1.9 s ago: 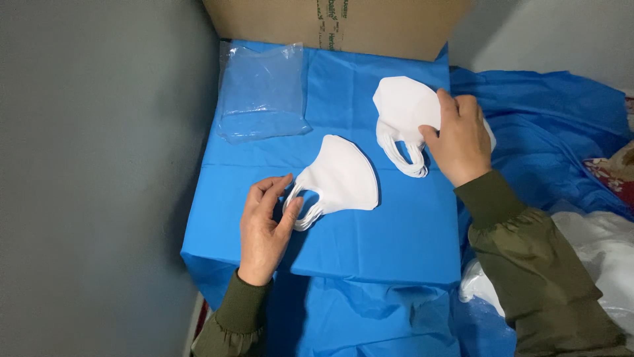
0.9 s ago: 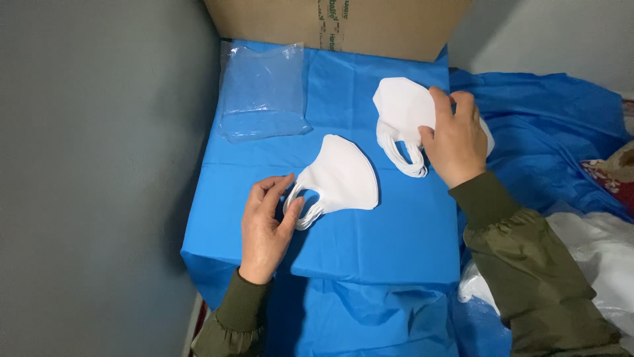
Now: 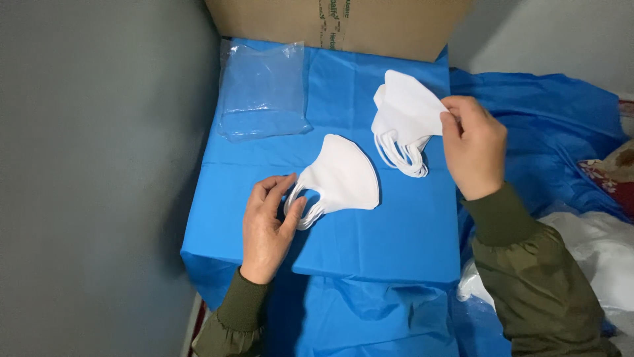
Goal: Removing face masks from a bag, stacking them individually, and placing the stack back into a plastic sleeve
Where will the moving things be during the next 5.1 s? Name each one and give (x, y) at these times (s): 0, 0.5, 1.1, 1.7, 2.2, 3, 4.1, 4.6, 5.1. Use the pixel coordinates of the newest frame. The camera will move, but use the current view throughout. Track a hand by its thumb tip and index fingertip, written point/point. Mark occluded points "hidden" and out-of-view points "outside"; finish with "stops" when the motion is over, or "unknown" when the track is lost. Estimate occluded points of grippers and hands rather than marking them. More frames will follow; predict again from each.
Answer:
white folded face mask: (408, 107) (402, 116) (369, 157) (341, 175) (337, 177) (342, 177) hidden hidden hidden
white folded face mask: hidden hidden (411, 112) (411, 112) (411, 112) (406, 113) (357, 164) (341, 175) (338, 176)
left hand: (302, 196)/(294, 175) (302, 197)/(295, 178) (325, 210)/(294, 153) (298, 201)/(291, 178) (294, 204)/(293, 180) (299, 195)/(287, 177) (327, 207)/(301, 158) (293, 195)/(288, 176) (294, 202)/(293, 182)
right hand: (447, 112)/(444, 104) (444, 128)/(441, 115) (413, 168)/(412, 140) (379, 176)/(367, 156) (371, 185)/(355, 169) (424, 122)/(439, 95) (399, 176)/(391, 157) (373, 176)/(363, 153) (372, 182)/(358, 168)

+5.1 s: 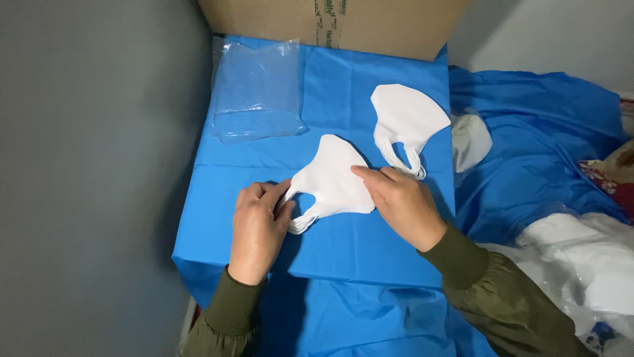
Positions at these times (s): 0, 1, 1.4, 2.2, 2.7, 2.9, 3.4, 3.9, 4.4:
white folded face mask: (408, 116) (408, 116) (404, 117) (362, 158) (336, 176) stops
left hand: (289, 204)/(289, 183) (296, 199)/(284, 180) (297, 200)/(284, 179) (306, 199)/(295, 163) (283, 196)/(279, 174) (288, 202)/(283, 180) (298, 202)/(282, 177) (292, 199)/(277, 177) (292, 198)/(277, 176)
right hand: (369, 184)/(355, 169) (420, 129)/(444, 91) (435, 116)/(441, 110) (400, 172)/(399, 145) (370, 181)/(362, 156) (364, 181)/(354, 160) (375, 173)/(365, 158) (419, 123)/(445, 83) (428, 114)/(436, 105)

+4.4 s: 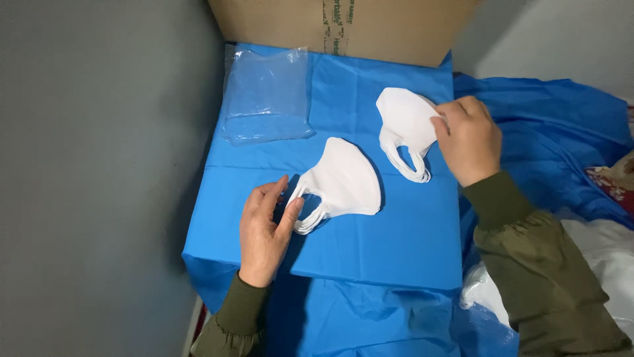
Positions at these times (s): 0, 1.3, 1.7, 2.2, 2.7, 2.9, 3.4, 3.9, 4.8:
white folded face mask: (408, 119) (342, 179) stops
white folded face mask: hidden (411, 122) (411, 122) (411, 122) (410, 116) (409, 117) (408, 119) (407, 119) (388, 149)
left hand: (300, 200)/(286, 179) (299, 206)/(291, 180) (300, 201)/(292, 179) (301, 201)/(282, 176) (302, 200)/(285, 177) (302, 201)/(287, 179) (301, 200)/(284, 178) (300, 200)/(285, 179) (333, 208)/(292, 148)
right hand: (435, 120)/(442, 111) (370, 178)/(359, 163) (371, 178)/(362, 166) (421, 135)/(445, 96) (420, 135)/(443, 100) (420, 134)/(439, 98) (420, 137)/(438, 98) (421, 138)/(440, 97) (431, 152)/(435, 139)

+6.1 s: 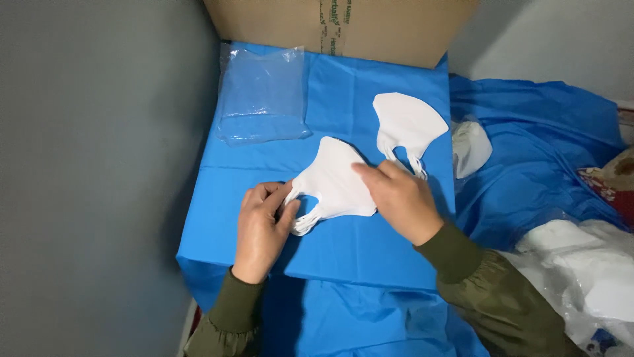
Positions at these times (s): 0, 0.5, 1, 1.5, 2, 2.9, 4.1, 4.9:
white folded face mask: (408, 122) (408, 122) (406, 119) (404, 122) (394, 123) (336, 178) (339, 179) hidden
white folded face mask: hidden hidden hidden hidden hidden (408, 122) (406, 120) (375, 146)
left hand: (295, 203)/(293, 185) (302, 199)/(287, 176) (300, 197)/(286, 176) (301, 199)/(287, 177) (302, 196)/(280, 156) (293, 203)/(285, 179) (295, 201)/(283, 179) (330, 216)/(288, 143)
right hand: (372, 175)/(358, 165) (418, 130)/(441, 94) (420, 133)/(437, 102) (433, 119)/(436, 116) (439, 127)/(437, 115) (369, 179)/(357, 162) (420, 132)/(438, 106) (422, 159)/(424, 139)

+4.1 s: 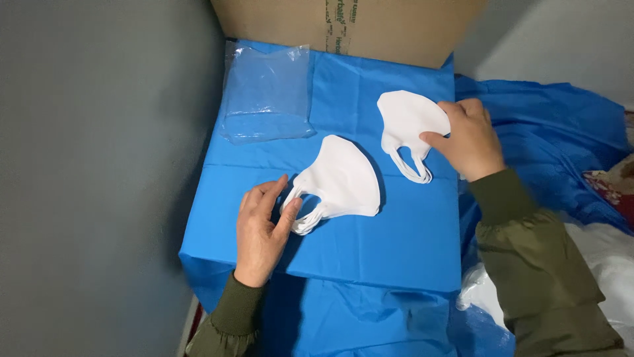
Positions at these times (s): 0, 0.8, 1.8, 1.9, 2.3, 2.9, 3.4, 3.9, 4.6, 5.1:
white folded face mask: (411, 120) (380, 146) (338, 180) (338, 180) (342, 179) (342, 179) (342, 179) hidden hidden hidden
white folded face mask: hidden hidden (411, 122) (411, 122) (411, 122) (410, 121) (406, 125) (352, 162) (337, 179) (342, 180)
left hand: (298, 201)/(286, 178) (334, 216)/(293, 143) (292, 207)/(289, 184) (292, 207)/(291, 184) (298, 199)/(280, 177) (297, 198)/(282, 178) (292, 200)/(278, 171) (298, 191)/(284, 155) (292, 204)/(293, 180) (302, 203)/(280, 171)
right hand: (424, 133)/(443, 107) (427, 161)/(430, 140) (372, 189)/(356, 178) (373, 189)/(356, 178) (415, 142)/(417, 120) (423, 134)/(441, 106) (444, 129)/(447, 123) (391, 176)/(397, 139) (368, 186)/(359, 171) (411, 149)/(409, 135)

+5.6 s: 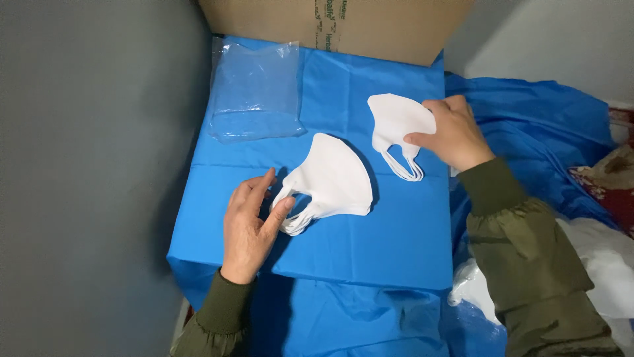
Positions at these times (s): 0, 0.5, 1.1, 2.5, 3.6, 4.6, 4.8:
white folded face mask: (400, 122) (401, 118) (399, 119) (333, 174) stops
left hand: (292, 200)/(272, 170) (293, 198)/(273, 171) (294, 200)/(273, 171) (287, 196)/(283, 174) (284, 196)/(261, 171) (285, 196)/(265, 169) (285, 194)/(260, 160)
right hand: (406, 136)/(426, 106) (409, 139)/(425, 98) (410, 139)/(423, 99) (366, 175)/(362, 143) (407, 137)/(410, 114) (423, 122)/(428, 115) (438, 116)/(441, 111)

